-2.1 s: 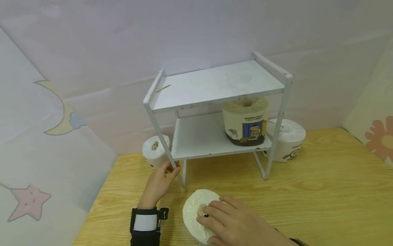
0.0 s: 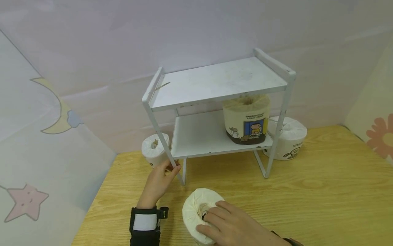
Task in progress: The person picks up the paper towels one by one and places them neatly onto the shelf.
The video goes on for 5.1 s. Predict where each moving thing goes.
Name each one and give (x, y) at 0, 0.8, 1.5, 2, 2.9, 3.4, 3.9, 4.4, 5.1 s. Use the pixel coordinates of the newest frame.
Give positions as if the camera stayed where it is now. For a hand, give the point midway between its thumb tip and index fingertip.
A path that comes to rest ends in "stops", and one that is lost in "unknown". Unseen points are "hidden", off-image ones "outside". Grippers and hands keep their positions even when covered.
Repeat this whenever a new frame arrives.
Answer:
cream paper roll with cartoon wrapper: (208, 217) (204, 220) (199, 220) (196, 214) (193, 184) (195, 165) (196, 153) (196, 145) (199, 140)
right hand: (204, 243) outside (201, 245) (197, 241) (204, 198) (203, 176) (200, 164) (201, 153) (203, 144)

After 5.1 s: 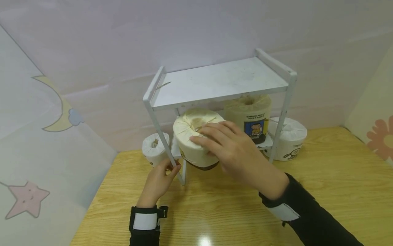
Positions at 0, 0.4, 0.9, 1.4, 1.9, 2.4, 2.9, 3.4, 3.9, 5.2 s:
cream paper roll with cartoon wrapper: (200, 139) (198, 141) (198, 141) (197, 137) (197, 133) (196, 131) (196, 130) stops
right hand: (203, 144) (201, 146) (199, 144) (202, 138) (202, 134) (203, 130) (190, 131) (191, 132) (201, 128) (192, 124)

